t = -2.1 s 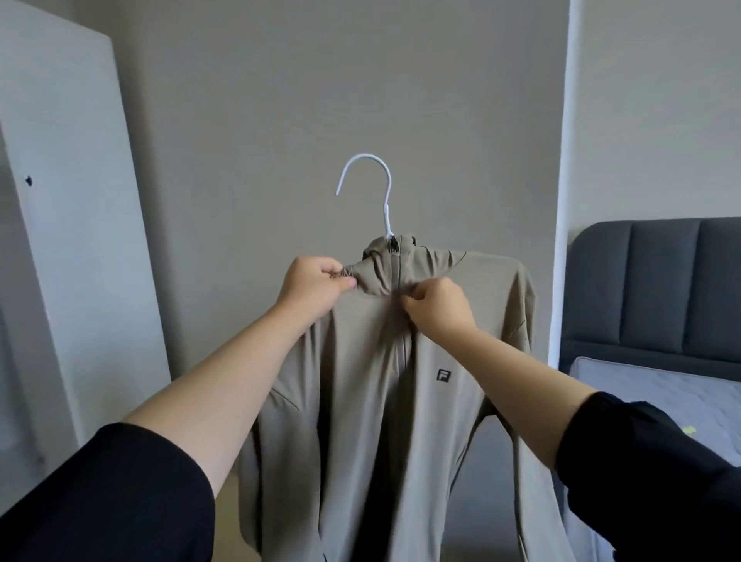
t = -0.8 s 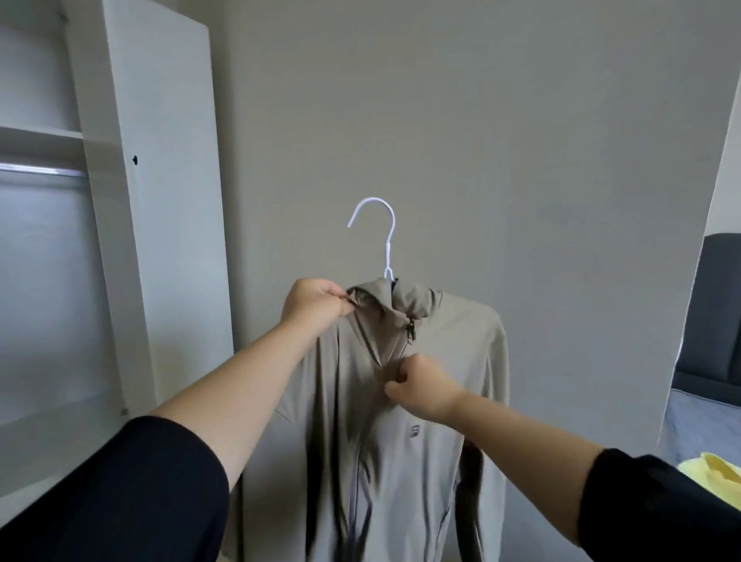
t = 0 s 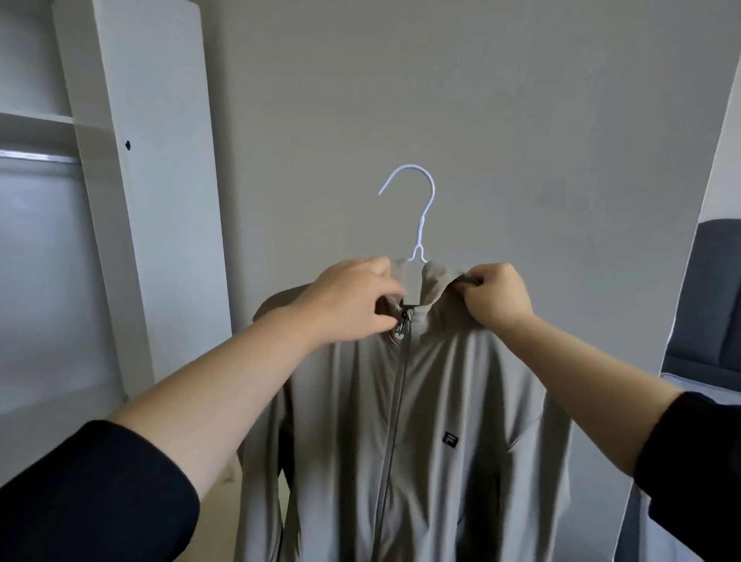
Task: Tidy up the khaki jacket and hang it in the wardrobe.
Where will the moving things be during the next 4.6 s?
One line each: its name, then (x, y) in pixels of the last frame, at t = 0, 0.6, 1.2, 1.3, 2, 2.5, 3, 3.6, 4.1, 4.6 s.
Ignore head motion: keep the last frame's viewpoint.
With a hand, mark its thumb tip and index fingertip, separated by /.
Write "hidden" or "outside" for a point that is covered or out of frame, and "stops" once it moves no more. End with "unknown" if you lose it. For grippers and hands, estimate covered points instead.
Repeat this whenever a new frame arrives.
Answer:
khaki zip jacket: (403, 423) (423, 434) (420, 450) (418, 440) (423, 475) (370, 470) (307, 377) (191, 224) outside outside
white wire hanger: (420, 232) (432, 241) (422, 255) (402, 246) (418, 265) (350, 294) (289, 282) (153, 143) outside outside
left hand: (391, 314)/(400, 299) (406, 296)/(409, 272) (380, 294)/(360, 308) (367, 288)/(348, 304) (376, 318)/(360, 326) (313, 332)/(308, 346) (260, 310)/(260, 318) (124, 168)/(126, 182) outside outside
right hand: (465, 285)/(478, 296) (474, 298)/(471, 298) (465, 291)/(471, 299) (487, 303)/(489, 310) (479, 310)/(484, 320) (400, 329)/(397, 330) (330, 305)/(326, 306) (209, 170)/(210, 168) (14, 136)/(34, 162) (5, 175)/(7, 180)

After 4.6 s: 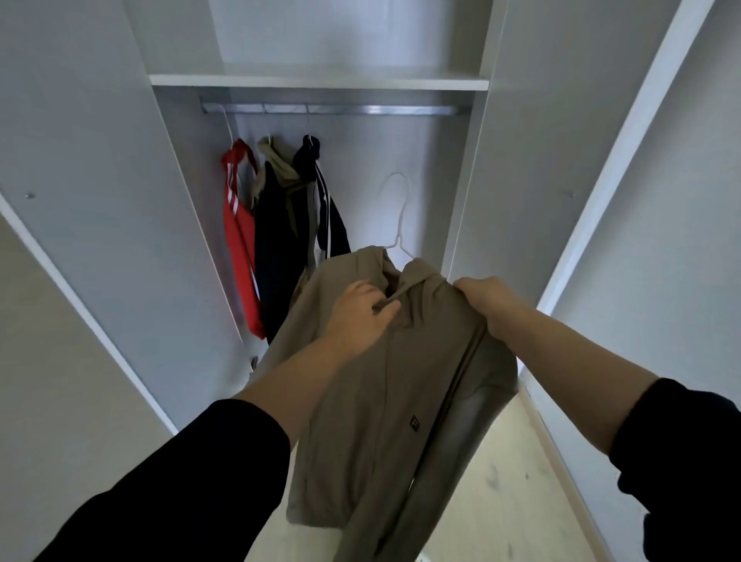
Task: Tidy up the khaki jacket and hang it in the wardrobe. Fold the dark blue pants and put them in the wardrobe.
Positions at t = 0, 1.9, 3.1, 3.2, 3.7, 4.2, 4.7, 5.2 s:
khaki zip jacket: (388, 394) (354, 212) (345, 223) (347, 222) (346, 214) (347, 225) (347, 225) hidden
white wire hanger: (401, 226) (340, 127) (338, 126) (339, 126) (337, 125) (337, 125) (337, 125) hidden
left hand: (392, 302)/(383, 310) (330, 172)/(329, 173) (351, 169)/(346, 177) (350, 169)/(346, 178) (341, 178)/(346, 177) (347, 177)/(350, 155) (481, 255)/(498, 219) outside
right hand: (455, 285)/(458, 297) (360, 164)/(359, 162) (351, 196)/(349, 201) (353, 195)/(350, 201) (355, 196)/(356, 198) (376, 189)/(381, 174) (521, 287)/(535, 255) outside

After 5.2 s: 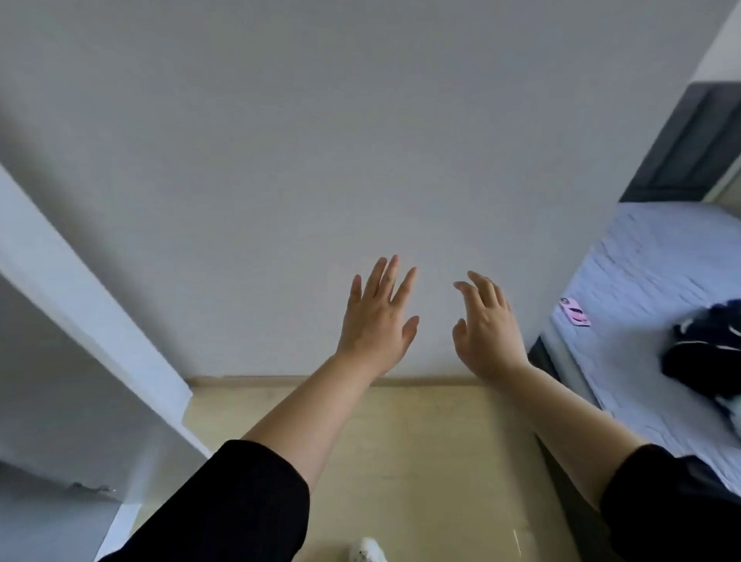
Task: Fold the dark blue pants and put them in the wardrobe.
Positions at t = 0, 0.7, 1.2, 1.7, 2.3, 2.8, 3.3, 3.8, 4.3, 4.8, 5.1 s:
dark blue pants with white stripes: (711, 345) (711, 345) (711, 345) (711, 345) (711, 345) outside outside outside outside outside outside
left hand: (414, 315)/(410, 267) (597, 264)/(607, 226) (736, 279)/outside outside (739, 365)/outside (738, 412)/outside outside outside outside outside outside
right hand: (465, 321)/(461, 285) (648, 277)/(662, 247) outside outside outside outside outside outside outside outside outside

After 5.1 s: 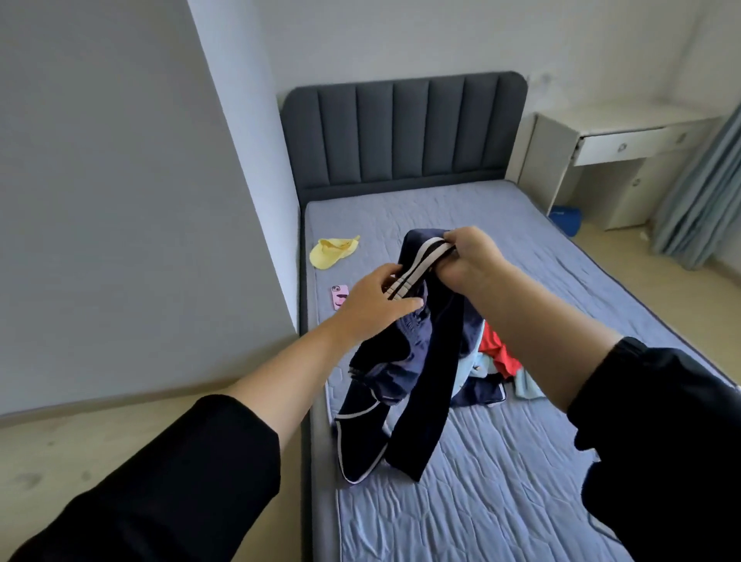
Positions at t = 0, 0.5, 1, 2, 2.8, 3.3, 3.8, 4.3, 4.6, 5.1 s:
dark blue pants with white stripes: (415, 342) (508, 348) (607, 299) (524, 299) (573, 328) (587, 350) (570, 328) (440, 239) (401, 97) (434, 340)
left hand: (420, 296)/(412, 276) (515, 197)/(528, 197) (666, 131)/(588, 52) (465, 83)/(457, 88) (599, 102)/(616, 109) (643, 131)/(605, 146) (542, 153)/(533, 166) (421, 44)/(415, 63) outside (423, 319)/(419, 309)
right hand: (438, 241)/(436, 233) (526, 277)/(511, 253) (630, 114)/(665, 127) (676, 106)/(697, 94) (638, 105)/(602, 102) (673, 148)/(621, 139) (668, 81)/(629, 90) (488, 54)/(482, 69) outside (476, 300)/(461, 294)

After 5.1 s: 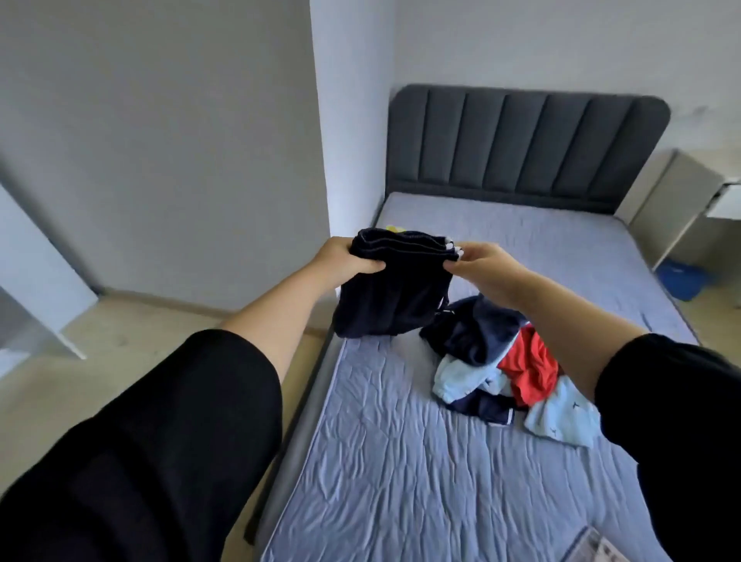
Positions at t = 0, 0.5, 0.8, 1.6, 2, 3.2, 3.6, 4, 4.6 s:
dark blue pants with white stripes: (391, 290) (370, 470) (372, 486) (380, 517) (378, 486) (375, 497) (375, 497) (376, 493) (392, 515)
left hand: (384, 267)/(381, 255) (362, 508)/(373, 500) (370, 480)/(374, 490) (373, 506)/(380, 504) (362, 489)/(355, 485) (375, 513)/(376, 488) outside/(378, 524) (370, 553)/(387, 538) (361, 489)/(363, 471)
right hand: (445, 269)/(434, 261) (409, 504)/(400, 499) (399, 494)/(390, 495) (421, 514)/(413, 513) (405, 506)/(407, 511) (404, 524)/(405, 499) outside/(398, 525) (424, 549)/(409, 538) (432, 504)/(433, 490)

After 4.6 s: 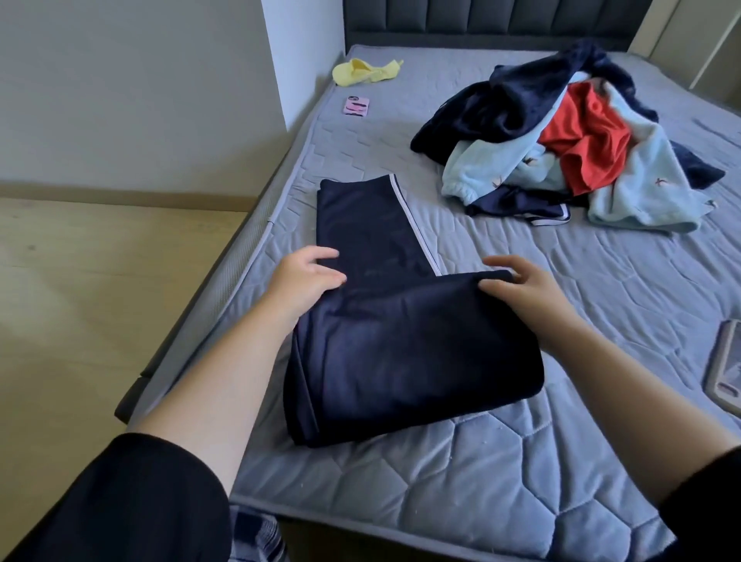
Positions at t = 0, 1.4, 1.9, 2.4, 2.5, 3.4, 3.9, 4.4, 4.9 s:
dark blue pants with white stripes: (403, 324) (387, 314) (387, 314) (385, 296) (388, 301) (414, 331) (410, 326) (425, 309) (419, 345)
left hand: (340, 282)/(341, 256) (385, 340)/(382, 301) (403, 411)/(389, 332) (345, 363)/(386, 327) (344, 348)/(378, 338) (374, 316)/(354, 282) (347, 295)/(348, 320) (358, 316)/(360, 285) (364, 345)/(361, 345)
right hand: (478, 284)/(476, 265) (422, 315)/(419, 285) (426, 419)/(414, 331) (479, 349)/(448, 337) (480, 339)/(459, 341) (470, 272)/(493, 257) (473, 304)/(465, 309) (495, 292)/(475, 280) (469, 323)/(467, 336)

